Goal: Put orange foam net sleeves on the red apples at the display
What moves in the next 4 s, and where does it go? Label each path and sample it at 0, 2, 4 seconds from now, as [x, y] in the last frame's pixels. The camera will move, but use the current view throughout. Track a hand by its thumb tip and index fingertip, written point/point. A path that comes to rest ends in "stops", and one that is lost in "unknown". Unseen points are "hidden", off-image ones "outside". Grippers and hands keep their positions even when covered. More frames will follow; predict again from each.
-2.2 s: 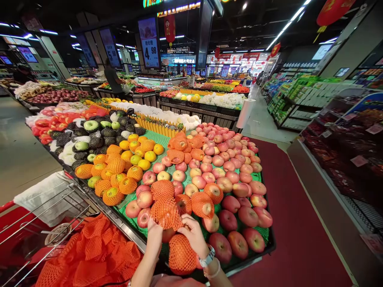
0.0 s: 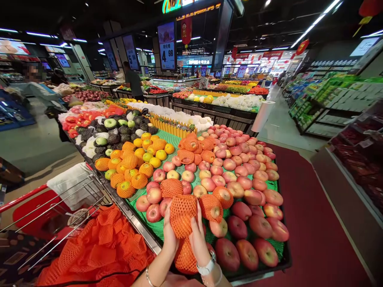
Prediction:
red apple: [183, 217] [189, 214] [210, 158]
orange foam net sleeve: [183, 214] [189, 212] [210, 158]
left hand: [171, 205]/[176, 200] [171, 197]/[177, 188] [129, 229]/[124, 232]

